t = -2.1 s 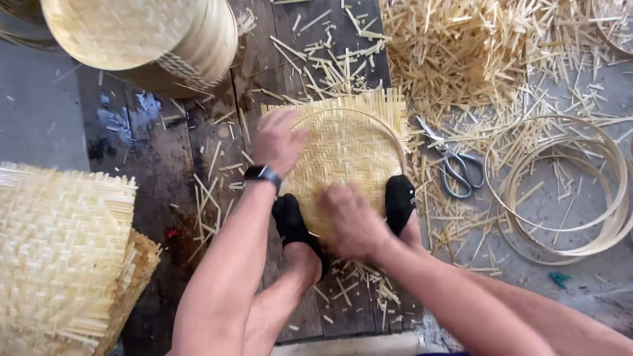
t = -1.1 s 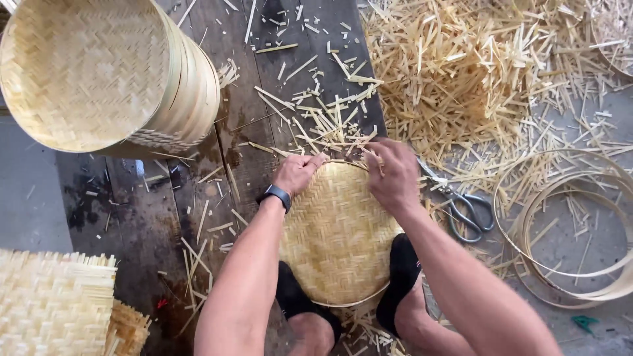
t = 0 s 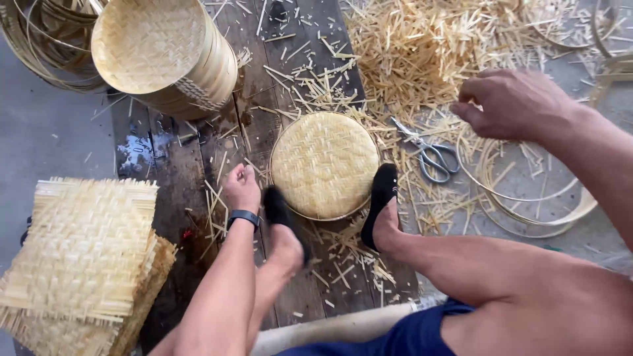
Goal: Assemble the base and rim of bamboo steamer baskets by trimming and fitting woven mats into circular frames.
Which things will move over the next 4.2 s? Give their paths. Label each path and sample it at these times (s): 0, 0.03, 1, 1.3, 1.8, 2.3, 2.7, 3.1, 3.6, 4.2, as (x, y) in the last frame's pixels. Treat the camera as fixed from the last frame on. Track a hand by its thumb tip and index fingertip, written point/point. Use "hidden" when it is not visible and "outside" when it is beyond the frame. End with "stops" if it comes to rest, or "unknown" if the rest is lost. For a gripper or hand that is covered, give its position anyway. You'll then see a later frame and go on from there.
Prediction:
woven bamboo mat shaped into a round tray: (324, 165) (324, 165) (355, 182) (355, 193) (352, 188) (341, 178) (344, 183) (343, 184) (344, 189) (345, 190)
bamboo rim hoop: (324, 166) (324, 166) (355, 182) (355, 193) (352, 188) (341, 178) (344, 183) (343, 184) (344, 189) (345, 190)
round wooden mold: hidden hidden (355, 181) (355, 193) (351, 186) (341, 177) (344, 182) (343, 184) (344, 188) (345, 189)
metal scissors: (425, 150) (425, 150) (425, 150) (438, 159) (433, 181) (403, 172) (410, 172) (411, 166) (399, 160) (402, 165)
left hand: (248, 167)/(240, 166) (249, 168)/(242, 167) (274, 166)/(296, 168) (339, 171)/(304, 168) (379, 163)/(325, 155) (372, 196)/(352, 155) (373, 202)/(363, 158) (364, 218)/(368, 172) (392, 193)/(351, 169) (378, 218)/(356, 177)
right hand: (452, 109)/(466, 105) (448, 119)/(459, 117) (422, 157)/(399, 165) (438, 170)/(445, 165) (437, 202)/(442, 204) (408, 184)/(423, 171) (411, 178)/(431, 175) (413, 173)/(430, 167) (403, 169)/(422, 151) (415, 169)/(424, 161)

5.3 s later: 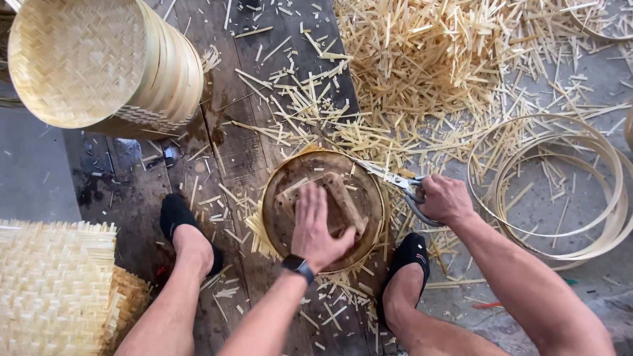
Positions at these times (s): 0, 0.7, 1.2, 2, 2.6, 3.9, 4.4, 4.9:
woven bamboo mat shaped into a round tray: (322, 211) (325, 212) (328, 213) (326, 220) (320, 219) (323, 222) (318, 224) (311, 222)
bamboo rim hoop: (322, 211) (325, 212) (328, 213) (326, 220) (320, 219) (323, 222) (318, 224) (311, 222)
round wooden mold: (322, 211) (324, 212) (328, 213) (326, 220) (320, 218) (323, 221) (319, 224) (315, 226)
metal scissors: (405, 186) (392, 175) (394, 183) (386, 179) (378, 178) (376, 179) (375, 184) (413, 164)
left hand: (349, 235)/(330, 195) (355, 232)/(337, 182) (353, 240)/(347, 188) (345, 250)/(358, 213) (356, 230)/(322, 197) (326, 268)/(342, 216) (308, 276)/(340, 231) (315, 181)/(315, 188)
right hand: (419, 193)/(427, 188) (398, 193)/(417, 170) (400, 201)/(413, 183) (392, 187)/(410, 168) (396, 191)/(405, 170) (390, 188)/(404, 168) (383, 197)/(399, 173) (421, 180)/(431, 189)

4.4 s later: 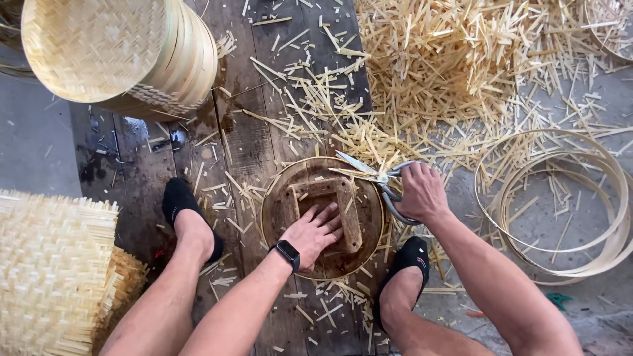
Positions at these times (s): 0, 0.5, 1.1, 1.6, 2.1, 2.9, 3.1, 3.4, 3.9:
woven bamboo mat shaped into a round tray: (323, 218) (318, 215) (317, 218) (318, 217) (313, 223) (325, 199) (327, 209) (314, 176) (301, 152)
bamboo rim hoop: (323, 218) (318, 215) (317, 218) (318, 217) (313, 223) (325, 199) (327, 209) (317, 178) (301, 152)
round wooden mold: (323, 218) (319, 219) (319, 219) (319, 219) (319, 219) (327, 196) (329, 204) (336, 178) (415, 230)
metal scissors: (384, 180) (422, 162) (436, 181) stops
left hand: (310, 268)/(345, 225) (324, 174)/(323, 181) (356, 166)/(345, 166) (274, 177)/(271, 185) (261, 229)/(255, 232) (308, 253)/(304, 254) (298, 246)/(295, 246) (297, 218)/(274, 208) (233, 163)/(243, 154)
right hand: (390, 194)/(408, 171) (428, 179)/(437, 189) (374, 207)/(377, 209) (372, 233)/(374, 234) (365, 243)/(366, 235) (377, 224)/(383, 227) (380, 221)/(398, 205) (350, 168)/(329, 177) (474, 222)/(432, 204)

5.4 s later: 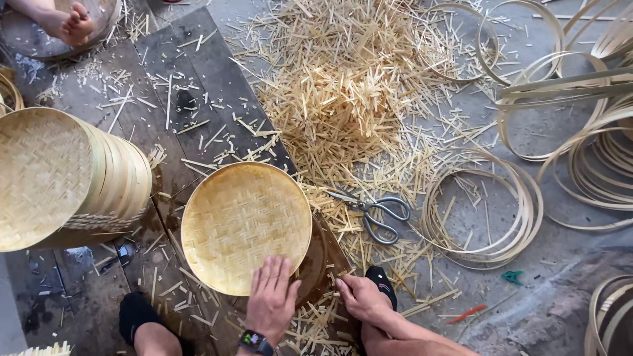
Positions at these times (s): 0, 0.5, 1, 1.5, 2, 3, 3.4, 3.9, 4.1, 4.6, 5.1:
woven bamboo mat shaped into a round tray: (246, 228) (258, 221) (249, 231) outside outside (3, 192) stops
bamboo rim hoop: (246, 228) (258, 221) (249, 231) outside outside (3, 192) stops
square woven bamboo mat: (40, 350) (40, 350) (40, 350) (40, 350) (40, 350) outside outside outside outside outside outside
left hand: (294, 285)/(286, 258) (281, 290)/(285, 272) (230, 298)/(247, 280) (49, 226)/(62, 208) (63, 222)/(70, 204) (191, 264)/(173, 261) outside outside outside outside (122, 331)/(117, 322)
right hand: (338, 282)/(345, 289) (342, 290)/(348, 295) (336, 292)/(340, 292) (346, 298)/(347, 296) (339, 294)/(346, 294) (326, 289)/(335, 292) (338, 283)/(344, 286) (335, 289)/(338, 288) stops

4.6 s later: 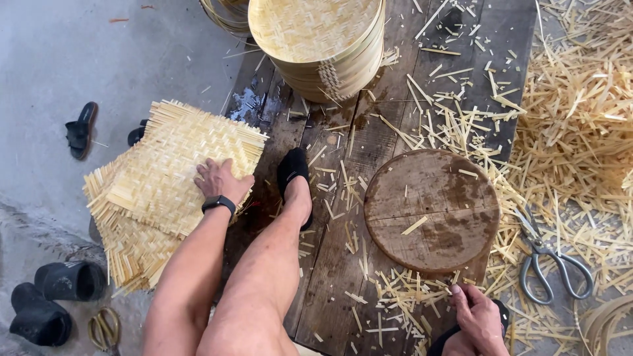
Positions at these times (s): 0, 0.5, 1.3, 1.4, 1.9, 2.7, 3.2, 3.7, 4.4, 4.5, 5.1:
square woven bamboo mat: (186, 168) (55, 86) (438, 206) (431, 204) (439, 196) (426, 202) (407, 199) (438, 205) stops
thin bamboo hoop: (611, 331) (611, 331) (611, 331) (611, 331) (611, 331) (611, 331) outside outside (544, 298) (544, 316) (529, 275)
left hand: (250, 178)/(226, 156) (313, 170)/(310, 162) (374, 192)/(365, 194) (372, 196)/(363, 195) (383, 195)/(374, 200) (368, 198)/(359, 188) (365, 194)/(345, 177) (447, 179)/(418, 151) (461, 212)/(460, 240) (457, 209)/(453, 235) (437, 189)/(443, 215)
right hand: (454, 288)/(456, 288) (456, 285)/(454, 285) (484, 236)/(489, 236) (479, 236)/(488, 239) (423, 233)/(433, 201) (497, 230)/(517, 216) outside outside (516, 218)/(566, 212) (503, 214)/(560, 226) (617, 190)/(628, 233)

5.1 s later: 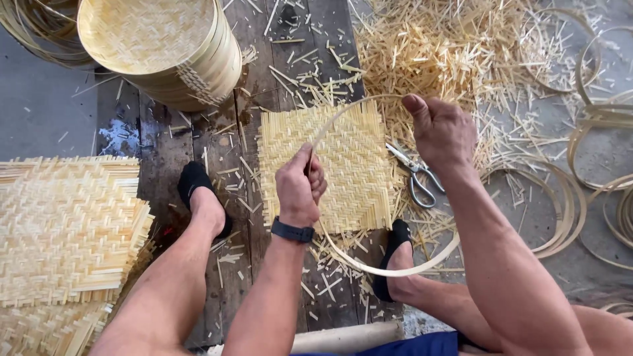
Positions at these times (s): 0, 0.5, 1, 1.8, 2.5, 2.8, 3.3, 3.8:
thin bamboo hoop: (386, 185) (370, 125) (381, 246) (304, 102) (313, 116) (310, 134) (311, 158) (313, 166)
left hand: (299, 148)/(312, 167) (265, 142)/(296, 143) (293, 152)/(331, 187) (208, 144)/(249, 155) (216, 135)/(232, 150) (239, 152)/(241, 142) (261, 183)/(256, 184) (258, 184)/(253, 184)
right hand: (409, 100)/(428, 129) (447, 98)/(437, 121) (321, 200)/(354, 177) (426, 102)/(398, 104) (413, 119)/(401, 102) (383, 140)/(385, 130) (366, 164)/(370, 157) (371, 167)/(375, 160)

